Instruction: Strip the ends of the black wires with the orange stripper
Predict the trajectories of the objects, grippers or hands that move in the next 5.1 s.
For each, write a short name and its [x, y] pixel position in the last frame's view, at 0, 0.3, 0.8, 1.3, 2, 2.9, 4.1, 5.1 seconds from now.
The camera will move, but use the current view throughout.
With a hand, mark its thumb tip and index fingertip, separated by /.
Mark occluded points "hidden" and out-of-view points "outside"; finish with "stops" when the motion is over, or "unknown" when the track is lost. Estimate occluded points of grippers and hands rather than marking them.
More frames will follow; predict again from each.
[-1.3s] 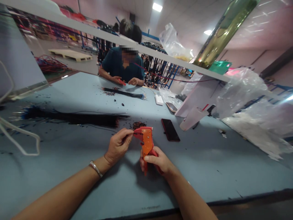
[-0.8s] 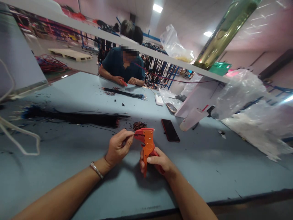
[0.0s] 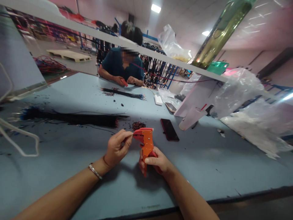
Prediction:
right hand: [146, 162]/[142, 159] [146, 161]/[142, 159] [146, 161]/[141, 159] [147, 161]/[141, 158] [146, 161]/[141, 158] [146, 160]/[141, 158] [144, 159]/[141, 158] [140, 155]/[141, 162]

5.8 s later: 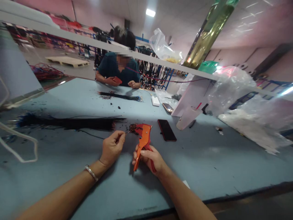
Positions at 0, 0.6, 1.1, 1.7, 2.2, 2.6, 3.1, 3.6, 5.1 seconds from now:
orange wire stripper: [144, 142] [143, 142] [143, 142] [143, 142] [143, 142] [143, 142] [143, 142] [143, 142] [140, 147]
right hand: [141, 151]/[137, 149] [140, 152]/[137, 149] [140, 153]/[137, 149] [140, 153]/[136, 149] [140, 153]/[137, 149] [140, 153]/[136, 150] [140, 153]/[136, 150] [140, 154]/[136, 150] [138, 158]/[135, 159]

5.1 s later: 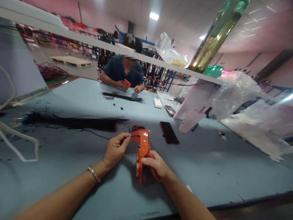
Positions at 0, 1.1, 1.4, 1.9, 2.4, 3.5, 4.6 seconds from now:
orange wire stripper: [144, 149] [143, 150] [144, 150] [144, 149] [149, 144] [139, 151] [142, 147]
left hand: [130, 137]/[132, 139] [131, 137]/[133, 139] [131, 137]/[133, 138] [131, 137]/[133, 138] [130, 136]/[130, 139] [137, 145]/[136, 142] [140, 146]/[141, 145]
right hand: [141, 160]/[138, 161] [139, 160]/[139, 163] [139, 159]/[139, 163] [139, 157]/[141, 162] [144, 153]/[143, 150] [143, 155]/[143, 143] [146, 152]/[144, 145]

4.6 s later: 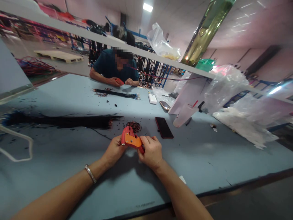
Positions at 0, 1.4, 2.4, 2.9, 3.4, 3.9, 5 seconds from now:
left hand: [134, 142]/[136, 141] [123, 132]/[126, 132] [124, 133]/[126, 135] stops
right hand: [141, 147]/[139, 141] [141, 151]/[133, 149] [139, 155]/[133, 152] [138, 155]/[133, 153] [136, 156]/[135, 156] [136, 158]/[135, 157] [132, 156]/[135, 160]

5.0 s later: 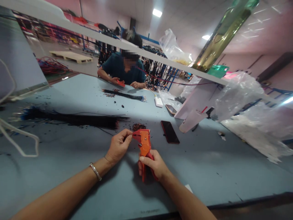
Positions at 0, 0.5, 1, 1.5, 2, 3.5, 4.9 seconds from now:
orange wire stripper: [145, 149] [145, 149] [150, 143] [150, 143] [151, 142] [143, 146] [139, 140]
left hand: [133, 135]/[133, 138] [132, 135]/[133, 138] [131, 135]/[131, 137] [131, 135]/[131, 138] [131, 135]/[131, 137] [141, 147]/[141, 143] [139, 137]/[136, 139]
right hand: [139, 158]/[141, 163] [139, 156]/[142, 164] [147, 151]/[143, 150] [148, 150]/[143, 148] [148, 150]/[144, 147] [147, 153]/[145, 141] [142, 147]/[143, 144]

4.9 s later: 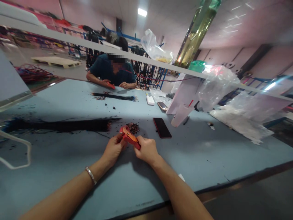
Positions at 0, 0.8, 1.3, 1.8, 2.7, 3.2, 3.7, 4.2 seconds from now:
orange wire stripper: [132, 140] [138, 140] stops
left hand: [130, 136]/[128, 139] [124, 134]/[125, 137] [124, 135]/[123, 139] [126, 139]/[123, 145] [128, 137]/[125, 144] [128, 136]/[125, 144] [126, 138]/[128, 140] [127, 137]/[129, 137]
right hand: [136, 146]/[137, 143] [137, 153]/[133, 147] stops

